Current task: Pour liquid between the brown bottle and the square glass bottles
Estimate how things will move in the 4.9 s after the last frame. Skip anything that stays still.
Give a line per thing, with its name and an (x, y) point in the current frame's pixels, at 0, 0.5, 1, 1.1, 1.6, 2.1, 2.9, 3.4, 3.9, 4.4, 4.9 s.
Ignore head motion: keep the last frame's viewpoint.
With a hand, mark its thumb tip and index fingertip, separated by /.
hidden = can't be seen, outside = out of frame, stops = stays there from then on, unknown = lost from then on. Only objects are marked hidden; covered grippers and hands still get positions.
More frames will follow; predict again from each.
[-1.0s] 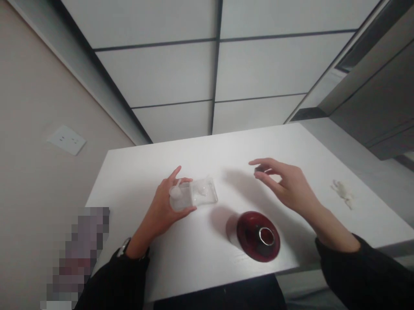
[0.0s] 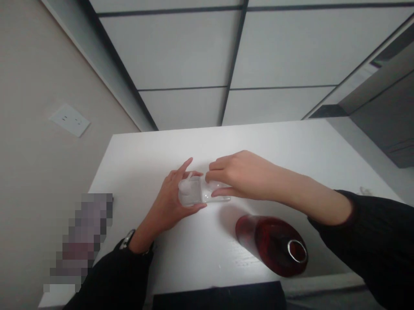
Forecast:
white pump dispenser top: (219, 180) (222, 179) (230, 176) (232, 175) (234, 172) (231, 172) (228, 173) (230, 173) (230, 173) (246, 159) (222, 155)
right hand: (213, 196)/(208, 182) (221, 184)/(213, 187) (224, 184)/(217, 184) (225, 181)/(218, 182) (227, 181)/(220, 179) (226, 181)/(217, 178) (223, 181)/(213, 180) (223, 181)/(219, 178) (223, 182)/(219, 178) (236, 166)/(237, 159) (221, 156)/(225, 156)

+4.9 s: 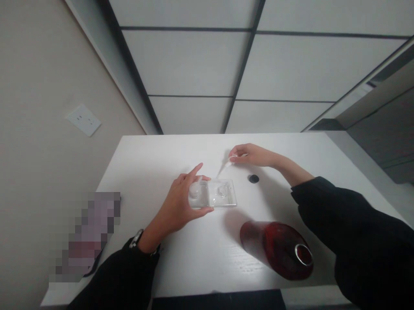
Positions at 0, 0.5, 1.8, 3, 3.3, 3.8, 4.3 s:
square clear glass bottle: (199, 194) (199, 197) (195, 199) stops
white pump dispenser top: (195, 191) (195, 191) (200, 182) (204, 178) (209, 175) (212, 164) (199, 160)
left hand: (210, 208)/(203, 163) (209, 211)/(203, 166) (205, 212)/(193, 182) (204, 213)/(193, 186) (205, 213)/(194, 185) (203, 214)/(194, 185) (198, 214)/(190, 187)
right hand: (228, 161)/(231, 161) (231, 159)/(229, 156) (199, 190)/(196, 183) (201, 187)/(201, 179) (203, 187)/(206, 179) (204, 172)/(210, 169) (197, 160)/(205, 162)

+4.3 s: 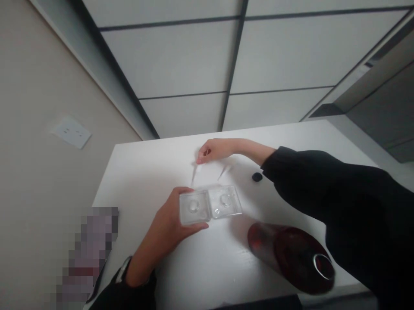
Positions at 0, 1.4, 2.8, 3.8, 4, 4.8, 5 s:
brown bottle: (294, 256) (267, 246) (246, 244) (246, 246) stops
square clear glass bottle: (195, 208) (182, 243) (218, 272) (227, 281) (229, 281) (234, 284) (234, 284)
white pump dispenser top: (197, 164) (211, 177) stops
left hand: (202, 223)/(191, 194) (195, 263)/(174, 222) outside/(234, 251) outside/(243, 252) outside/(244, 254) outside/(247, 252) outside/(248, 252)
right hand: (196, 165)/(205, 165) (256, 279)/(263, 222) (238, 288)/(244, 219) (241, 293)/(245, 220) stops

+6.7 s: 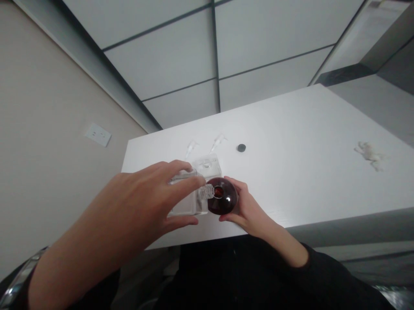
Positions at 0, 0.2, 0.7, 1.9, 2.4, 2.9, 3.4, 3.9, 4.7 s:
left hand: (198, 208)/(202, 184) (199, 209)/(203, 184) (199, 206)/(207, 182) (196, 210)/(203, 183) (194, 208)/(205, 183) (195, 207)/(208, 183) (194, 207)/(210, 183) (193, 208)/(205, 174) (194, 208)/(205, 169)

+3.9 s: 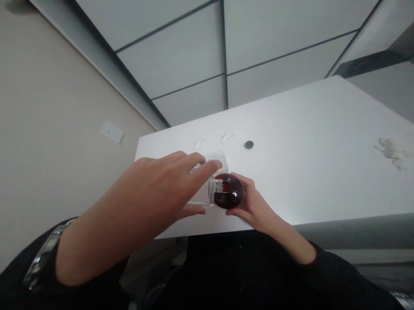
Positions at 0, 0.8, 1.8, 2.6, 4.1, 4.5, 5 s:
square clear glass bottle: (202, 190) (202, 190) (205, 190) (207, 190) (211, 190) (213, 190) (215, 192)
left hand: (200, 200)/(212, 169) (201, 201)/(212, 164) (205, 194)/(218, 167) (202, 192)/(219, 168) (193, 184)/(221, 168) (209, 193)/(224, 169) (203, 186)/(222, 170)

